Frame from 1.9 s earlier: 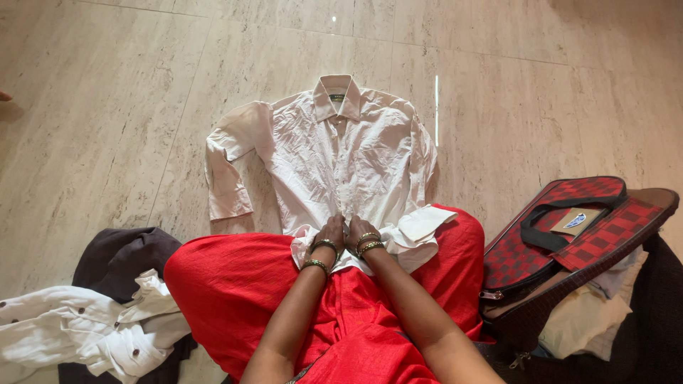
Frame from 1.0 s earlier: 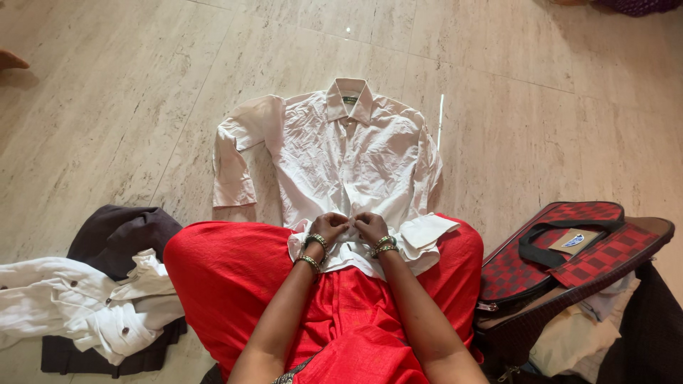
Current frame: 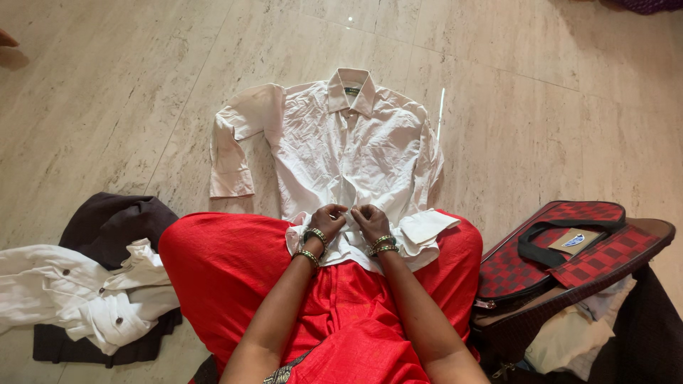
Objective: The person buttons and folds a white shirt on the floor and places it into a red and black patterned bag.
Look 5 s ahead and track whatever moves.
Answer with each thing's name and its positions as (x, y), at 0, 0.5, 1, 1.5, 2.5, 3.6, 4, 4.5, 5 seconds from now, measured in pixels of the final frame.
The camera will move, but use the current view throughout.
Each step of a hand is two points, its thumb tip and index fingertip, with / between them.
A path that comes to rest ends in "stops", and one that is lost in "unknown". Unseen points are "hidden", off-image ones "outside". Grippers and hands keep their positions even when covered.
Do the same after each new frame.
left hand: (346, 218)/(345, 211) (345, 216)/(346, 208) (348, 216)/(348, 211) (345, 217)/(346, 210) (344, 215)/(339, 210) (340, 214)/(339, 207) (340, 212)/(337, 205) (341, 207)/(337, 197) (346, 215)/(343, 199)

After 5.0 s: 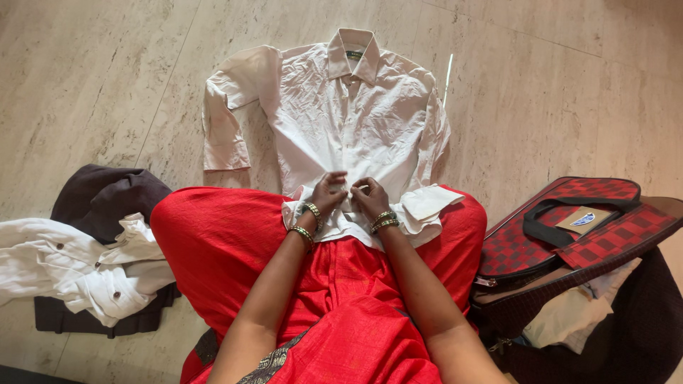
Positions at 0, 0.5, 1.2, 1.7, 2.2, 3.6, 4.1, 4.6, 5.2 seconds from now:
white collared long-sleeve shirt: (347, 134) (349, 137) (348, 134) (348, 134) (348, 133) (346, 131) (346, 131) (347, 143) (340, 153)
left hand: (347, 194)/(344, 177) (346, 211)/(345, 204) (348, 183)/(343, 180) (348, 181)/(345, 179) (345, 180)/(346, 175) (342, 173)/(342, 170) (341, 174)/(342, 167) (348, 201)/(349, 200) (346, 203)/(341, 193)

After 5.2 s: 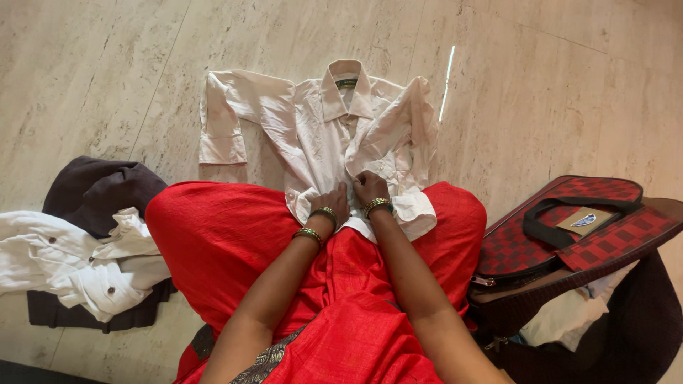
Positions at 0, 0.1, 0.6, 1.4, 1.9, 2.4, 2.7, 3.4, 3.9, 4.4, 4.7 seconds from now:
left hand: (346, 202)/(342, 191) (342, 195)/(339, 189) (345, 192)/(348, 188) (342, 186)/(342, 180) (339, 182)/(340, 178) (338, 180)/(338, 174) (343, 182)/(342, 179) (338, 191)/(338, 179) (336, 191)/(337, 188) (344, 185)/(343, 177) (341, 184)/(341, 175)
right hand: (355, 181)/(358, 178) (355, 182)/(358, 180) (352, 185)/(357, 177) (347, 185)/(348, 179) (342, 187)/(346, 179) (341, 186)/(343, 180) (348, 183)/(349, 179) (353, 187)/(358, 172) (348, 185)/(353, 182) (345, 183)/(350, 180) (346, 184)/(349, 178)

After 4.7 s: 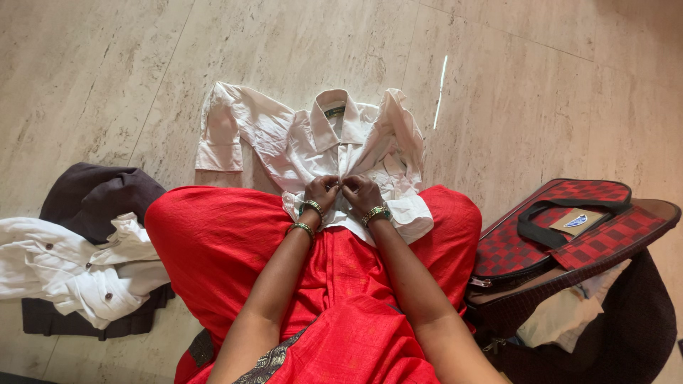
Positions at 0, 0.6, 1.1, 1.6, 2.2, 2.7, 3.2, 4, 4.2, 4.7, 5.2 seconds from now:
left hand: (338, 186)/(337, 177) (336, 183)/(336, 176) (335, 179)/(334, 176) (336, 185)/(336, 182) (341, 196)/(336, 186) (332, 189)/(323, 173) (336, 185)/(337, 180) (335, 183)/(335, 176) (335, 184)/(335, 177) (331, 180)/(332, 174) (332, 179)/(333, 172)

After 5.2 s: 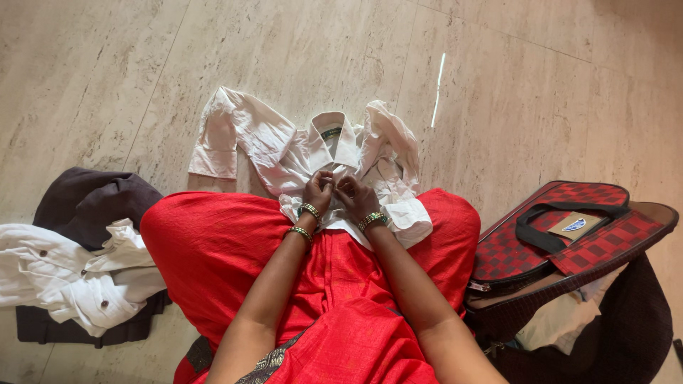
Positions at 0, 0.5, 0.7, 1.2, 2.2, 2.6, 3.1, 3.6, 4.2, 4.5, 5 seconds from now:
white collared long-sleeve shirt: (335, 170) (336, 168) (336, 170) (338, 183) (391, 189) (376, 181) (341, 200) (368, 148) (359, 105) (352, 109) (349, 104)
left hand: (331, 183)/(332, 176) (335, 181)/(336, 175) (332, 189)/(328, 181) (309, 204)/(301, 198) (309, 160)/(308, 160) (225, 139)/(233, 138) (52, 126)/(83, 134) outside (268, 164)/(250, 164) (308, 207)/(285, 199) (308, 175)/(298, 179)
right hand: (336, 191)/(340, 186) (342, 184)/(341, 184) (340, 187)/(342, 185) (383, 261)/(385, 248) (567, 257)/(571, 252) (587, 256)/(588, 260) (641, 238)/(636, 243) (635, 80)/(626, 87) (410, 169)/(431, 148) (400, 176)/(411, 159) (380, 193)/(389, 169)

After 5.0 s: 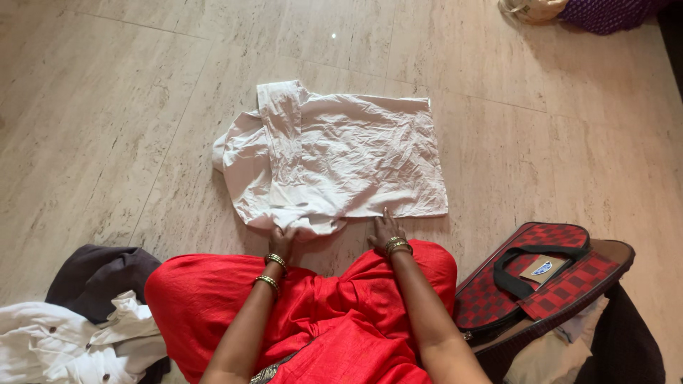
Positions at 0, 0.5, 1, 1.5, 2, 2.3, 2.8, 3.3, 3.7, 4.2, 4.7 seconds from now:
left hand: (299, 227)/(290, 232) (278, 285)/(267, 259) (255, 233)/(243, 222) (305, 313)/(294, 292) (306, 233)/(302, 219) (308, 235)/(303, 216) (285, 158)/(269, 147) (273, 213)/(262, 189) (288, 251)/(271, 198) (293, 247)/(271, 193) (294, 246)/(272, 192)
right hand: (369, 239)/(376, 214) (376, 239)/(395, 222) (378, 238)/(394, 222) (382, 246)/(396, 236) (393, 258)/(404, 244) (393, 242)/(403, 234) (390, 241)/(399, 233) (377, 222)/(381, 216) (350, 198)/(351, 181) (409, 160)/(432, 150) (295, 173)/(306, 150)

